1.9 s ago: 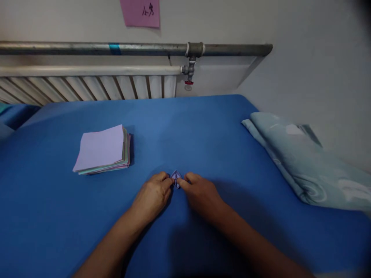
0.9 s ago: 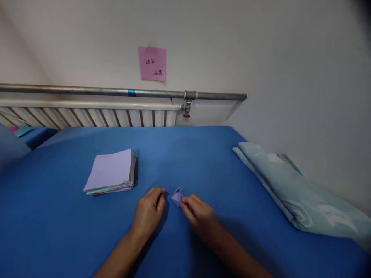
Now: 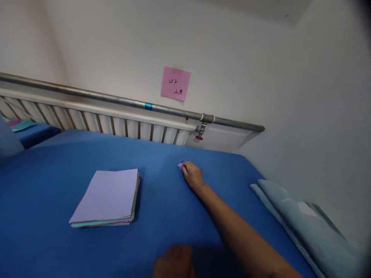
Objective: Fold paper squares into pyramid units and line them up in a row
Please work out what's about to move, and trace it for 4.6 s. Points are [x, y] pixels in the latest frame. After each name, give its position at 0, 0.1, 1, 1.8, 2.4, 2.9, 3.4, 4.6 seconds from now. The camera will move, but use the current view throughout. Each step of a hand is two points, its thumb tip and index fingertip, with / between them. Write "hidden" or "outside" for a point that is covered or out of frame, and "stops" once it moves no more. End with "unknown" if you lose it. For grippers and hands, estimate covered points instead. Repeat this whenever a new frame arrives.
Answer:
lavender paper square: [108, 195] [108, 195] [108, 195] [107, 191] [101, 191] [159, 216] outside outside
pink paper square: hidden hidden hidden [123, 209] [123, 209] [123, 209] [123, 209] [69, 198]
right hand: [183, 166]/[181, 168] [184, 166]/[182, 168] [186, 242]/[179, 248] [184, 240]/[178, 245] [183, 241]/[177, 246] [193, 237]/[187, 241] [208, 246]/[202, 242] [174, 276]/[166, 257]

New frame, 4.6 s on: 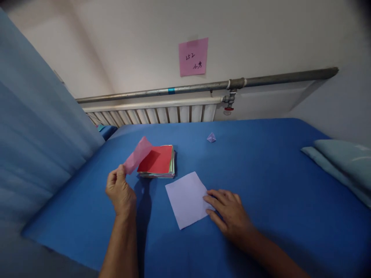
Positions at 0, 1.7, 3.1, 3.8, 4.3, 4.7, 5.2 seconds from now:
pink paper square: [137, 155] [241, 269] [218, 258] [218, 258] [219, 258] [218, 262] [220, 265]
left hand: [122, 165]/[125, 170] [137, 196]/[128, 193] [191, 263]/[188, 271] [191, 260]/[194, 253] outside/[212, 269] outside/[198, 265] [193, 277]/[200, 264]
right hand: [209, 207]/[202, 198] outside [245, 264]/outside [244, 263]/outside [243, 261]/outside [236, 261]/[223, 230] [236, 257]/[223, 236]

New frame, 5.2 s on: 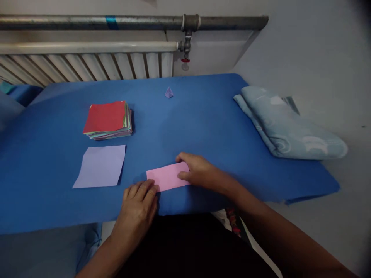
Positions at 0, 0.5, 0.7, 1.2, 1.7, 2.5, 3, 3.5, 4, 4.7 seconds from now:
pink paper square: [168, 177] [172, 177] [178, 176] [174, 175] [172, 171] [172, 171] [172, 171] [186, 174] [183, 190] [182, 188]
left hand: [153, 194]/[159, 185] [173, 190]/[176, 186] [174, 191]/[177, 185] [174, 188]/[178, 187] [175, 185]/[176, 183] [171, 180]/[169, 180] [176, 187]/[179, 181] [175, 186]/[179, 185] [172, 180]/[171, 180] [173, 195]/[179, 188]
right hand: [183, 172]/[176, 164] [186, 176]/[184, 158] [189, 180]/[186, 165] [199, 188]/[190, 183] [196, 180]/[193, 181] [195, 178]/[197, 181] [196, 181]/[190, 178] [196, 190]/[196, 167] [180, 180]/[176, 166] [194, 188]/[185, 173]

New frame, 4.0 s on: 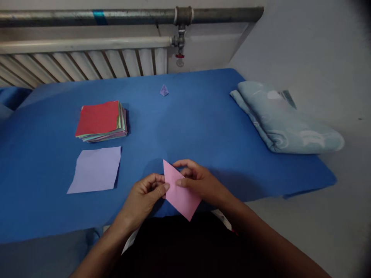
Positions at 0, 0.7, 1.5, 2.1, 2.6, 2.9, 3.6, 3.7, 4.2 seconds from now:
pink paper square: [180, 192] [179, 189] [175, 180] [175, 179] [176, 179] [174, 179] [173, 171] [177, 156] [169, 111]
left hand: [168, 182]/[168, 182] [170, 197]/[177, 189] [174, 193]/[177, 191] [173, 188]/[174, 189] [170, 191]/[180, 184] [166, 194]/[180, 188] [160, 173]/[158, 164] [167, 162]/[166, 158] [165, 112]/[165, 119]
right hand: [177, 181]/[173, 167] [192, 188]/[182, 173] [197, 186]/[191, 186] [194, 182]/[196, 186] [196, 181]/[192, 182] [191, 183]/[188, 180] [185, 178]/[190, 182] [186, 165]/[191, 169] [184, 106]/[181, 115]

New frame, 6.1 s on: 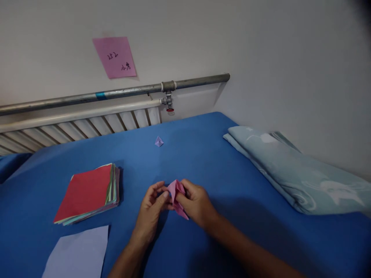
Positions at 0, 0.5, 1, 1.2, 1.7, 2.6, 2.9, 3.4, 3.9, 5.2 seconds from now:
pink paper square: [177, 197] [175, 201] [172, 200] [172, 200] [170, 201] [171, 206] [168, 207] stops
right hand: [177, 193]/[181, 197] [177, 194]/[175, 198] [178, 193]/[167, 187] [177, 192]/[167, 189] [177, 195]/[171, 198] [171, 198]/[171, 194] [174, 198]/[173, 194] [174, 200]/[172, 204] [177, 213]/[170, 208] [175, 200]/[176, 204]

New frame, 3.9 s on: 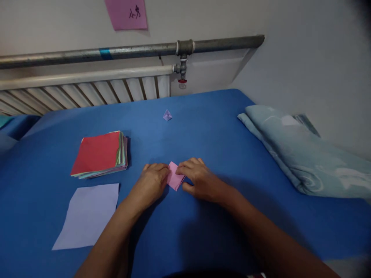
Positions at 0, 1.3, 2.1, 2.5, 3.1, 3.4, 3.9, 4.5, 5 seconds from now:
left hand: [166, 175]/[172, 174] [166, 174]/[168, 176] [164, 171]/[161, 175] [165, 175]/[173, 171] [161, 182]/[170, 175] [166, 184]/[172, 176] [168, 180]/[172, 177] [166, 175]/[169, 175] [163, 178]/[168, 175]
right hand: [182, 181]/[176, 176] [182, 170]/[182, 173] [181, 168]/[182, 173] [182, 169]/[185, 169] [187, 170]/[183, 164] [180, 175]/[174, 176] [182, 175]/[177, 178] [178, 176]/[175, 176] [173, 175]/[174, 177]

